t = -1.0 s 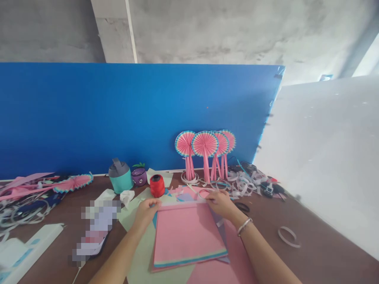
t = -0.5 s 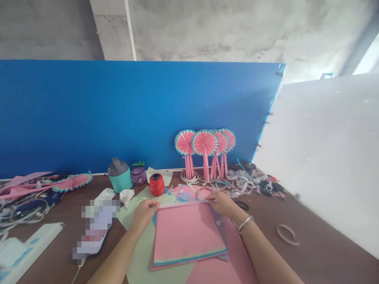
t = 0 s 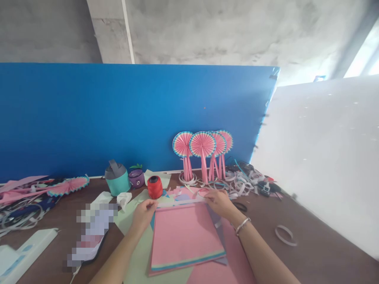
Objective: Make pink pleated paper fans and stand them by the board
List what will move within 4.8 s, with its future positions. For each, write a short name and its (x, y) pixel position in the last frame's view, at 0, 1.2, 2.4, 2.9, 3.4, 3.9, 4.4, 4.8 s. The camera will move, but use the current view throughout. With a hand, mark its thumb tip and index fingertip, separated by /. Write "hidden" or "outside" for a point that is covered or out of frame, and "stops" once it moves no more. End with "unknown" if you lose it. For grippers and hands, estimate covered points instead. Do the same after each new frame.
left hand: (157, 202)/(158, 205) (151, 199)/(154, 198) (157, 204)/(156, 200) (156, 210)/(153, 201) (154, 213)/(154, 203) stops
right hand: (208, 198)/(206, 205) (204, 196)/(193, 191) (205, 201)/(200, 195) (205, 205)/(200, 197) (207, 205)/(200, 199) (206, 205)/(200, 199) (206, 204)/(200, 199) (208, 207)/(200, 200)

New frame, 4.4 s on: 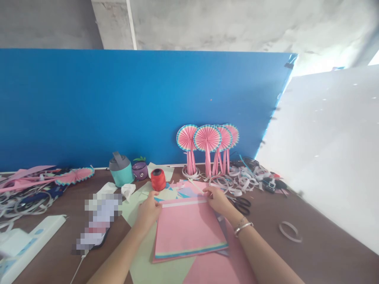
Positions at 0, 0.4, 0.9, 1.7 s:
left hand: (157, 205)/(159, 196) (157, 206)/(160, 195) (154, 205)/(160, 199) (166, 204)/(167, 206)

